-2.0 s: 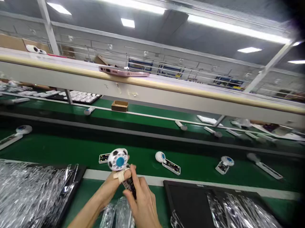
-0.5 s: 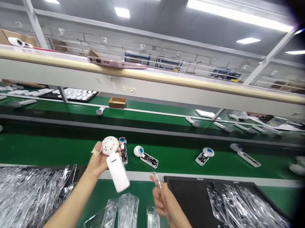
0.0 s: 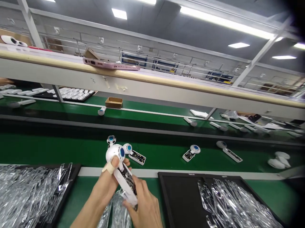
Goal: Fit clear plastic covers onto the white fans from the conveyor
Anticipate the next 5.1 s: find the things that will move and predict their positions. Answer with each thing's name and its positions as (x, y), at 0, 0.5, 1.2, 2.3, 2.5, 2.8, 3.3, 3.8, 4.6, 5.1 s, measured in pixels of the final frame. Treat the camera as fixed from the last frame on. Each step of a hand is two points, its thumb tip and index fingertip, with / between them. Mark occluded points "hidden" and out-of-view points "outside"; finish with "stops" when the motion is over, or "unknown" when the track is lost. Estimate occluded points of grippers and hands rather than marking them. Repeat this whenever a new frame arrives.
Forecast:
white handheld fan: (122, 171) (122, 172) (123, 170) (128, 144) stops
white handheld fan: (134, 154) (134, 154) (134, 154) (100, 148) (97, 147) (88, 146) (108, 181) (119, 176) (126, 173) (128, 150)
clear plastic cover: (128, 187) (126, 183) (132, 182) (130, 147) stops
clear plastic cover: (92, 211) (92, 211) (92, 211) (92, 211) (90, 215) (102, 210) (132, 199) (125, 186) (133, 180) (133, 155)
left hand: (116, 156)/(122, 157) (116, 162)/(127, 156) (130, 166)/(132, 161) (97, 142)/(95, 144) (99, 140)/(94, 139) (97, 138)/(93, 134) (118, 159)/(117, 154) (129, 163)/(123, 157) (132, 176)/(130, 171) (126, 167)/(122, 163)
right hand: (128, 198)/(132, 177) (125, 181)/(129, 165) (131, 189)/(132, 168) (128, 166)/(126, 163) outside/(90, 204) (93, 227)/outside (135, 188)/(134, 174) (127, 189)/(133, 172) (136, 180)/(133, 169) (141, 158)/(133, 168)

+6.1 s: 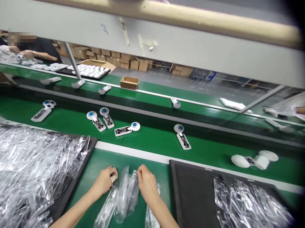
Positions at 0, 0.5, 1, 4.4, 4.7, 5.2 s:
white handheld fan: (127, 129) (127, 129) (127, 129) (65, 112) (64, 114) (113, 134)
white handheld fan: (182, 136) (182, 136) (182, 136) (123, 121) (130, 125) (152, 134)
clear plastic cover: hidden (140, 201) hidden (124, 125) (132, 128) (157, 141)
clear plastic sleeve: (128, 193) (156, 218) (144, 213) hidden hidden hidden
left hand: (114, 175)/(116, 179) (117, 170)/(119, 170) (117, 168)/(119, 171) (70, 120)/(71, 110) (77, 114)/(81, 109) (109, 139)/(117, 140)
right hand: (142, 172)/(138, 175) (163, 192)/(159, 193) (136, 177)/(133, 176) (125, 128)/(129, 124) (132, 128)/(133, 127) (155, 143)/(156, 138)

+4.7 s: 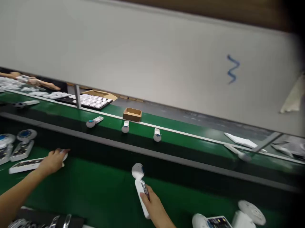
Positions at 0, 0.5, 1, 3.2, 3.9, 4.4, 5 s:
white handheld fan: (38, 163) (116, 224) outside stops
white handheld fan: (142, 188) outside hidden (89, 170) (12, 219) stops
white handheld fan: (210, 222) (210, 222) (210, 222) (210, 222) (133, 225) outside hidden
clear plastic cover: (145, 191) outside hidden (93, 184) outside stops
left hand: (60, 159)/(70, 150) outside unknown
right hand: (144, 191)/(143, 185) outside/(195, 227) unknown

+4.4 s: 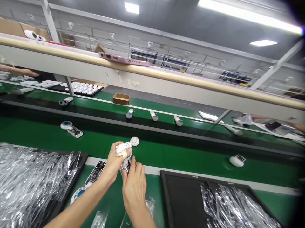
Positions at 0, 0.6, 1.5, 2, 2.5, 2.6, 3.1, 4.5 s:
white handheld fan: (125, 156) (127, 155) (133, 149) (120, 130) stops
white handheld fan: (133, 142) (133, 142) (133, 142) (104, 138) (118, 133) (129, 141) (148, 152) (133, 136)
clear plastic cover: (127, 165) (130, 165) (138, 158) (126, 138) stops
clear plastic cover: (134, 203) (134, 203) (134, 203) (139, 190) (144, 178) (144, 163) (152, 163) (137, 141)
left hand: (132, 147)/(124, 143) (131, 146)/(119, 138) (133, 151)/(131, 150) (114, 141)/(111, 132) (120, 129)/(120, 126) (123, 131)/(126, 131) (134, 141)/(137, 141) (133, 142)/(128, 140)
right hand: (125, 169)/(132, 158) (131, 173)/(134, 154) (147, 158)/(140, 164) unknown

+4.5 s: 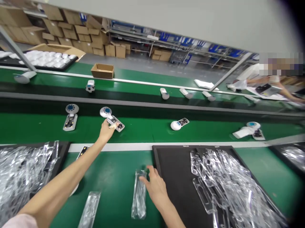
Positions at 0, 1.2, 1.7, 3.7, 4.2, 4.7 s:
white handheld fan: (112, 118) outside stops
white handheld fan: (180, 124) (180, 124) (180, 124) (180, 124) (125, 122) (103, 148)
clear plastic cover: (117, 124) outside stops
clear plastic cover: hidden hidden hidden (116, 161) (125, 118) (85, 155)
clear plastic sleeve: (90, 210) outside (92, 226) hidden hidden hidden
clear plastic sleeve: (139, 195) outside outside hidden hidden hidden
left hand: (120, 122)/(115, 120) (106, 195)/(109, 193) (98, 211)/(98, 219) unknown
right hand: (144, 174)/(145, 168) (129, 208)/(128, 214) (118, 207)/(114, 182) (136, 147)/(136, 145) (129, 121)/(130, 117) (118, 158)/(117, 147)

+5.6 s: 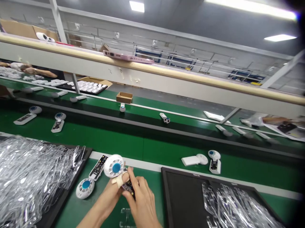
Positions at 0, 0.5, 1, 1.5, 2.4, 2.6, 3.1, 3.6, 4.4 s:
white handheld fan: (92, 177) (92, 177) (94, 175) (99, 183) (127, 175) (133, 174) (130, 180) (114, 134) (115, 131)
white handheld fan: (120, 174) (129, 170) (150, 137) stops
white handheld fan: (194, 160) (194, 160) (194, 160) (194, 160) (194, 160) (194, 160) (194, 160) (194, 160) (150, 160)
clear plastic cover: (128, 186) (151, 165) (149, 153) (147, 143) (147, 143) (147, 143) (147, 143) hidden hidden
clear plastic cover: (128, 218) (128, 218) (131, 217) (138, 191) (131, 185) (139, 184) (143, 188) (114, 140) (115, 135)
clear plastic cover: hidden hidden hidden hidden hidden hidden hidden (217, 206) (165, 175)
left hand: (126, 169)/(128, 164) (137, 167)/(133, 163) (109, 165)/(103, 151) (95, 192)/(95, 177) (127, 156)/(121, 151) (133, 164)/(129, 158) (142, 172)/(140, 173) (123, 132)/(118, 128) (146, 143)/(149, 140)
right hand: (126, 191)/(128, 169) (151, 161)/(141, 171) (133, 223)/(128, 214) (140, 195)/(141, 185) (132, 193)/(137, 172) (137, 196)/(141, 174) (161, 177)/(150, 184) (218, 207)/(218, 203) (167, 180)/(167, 169)

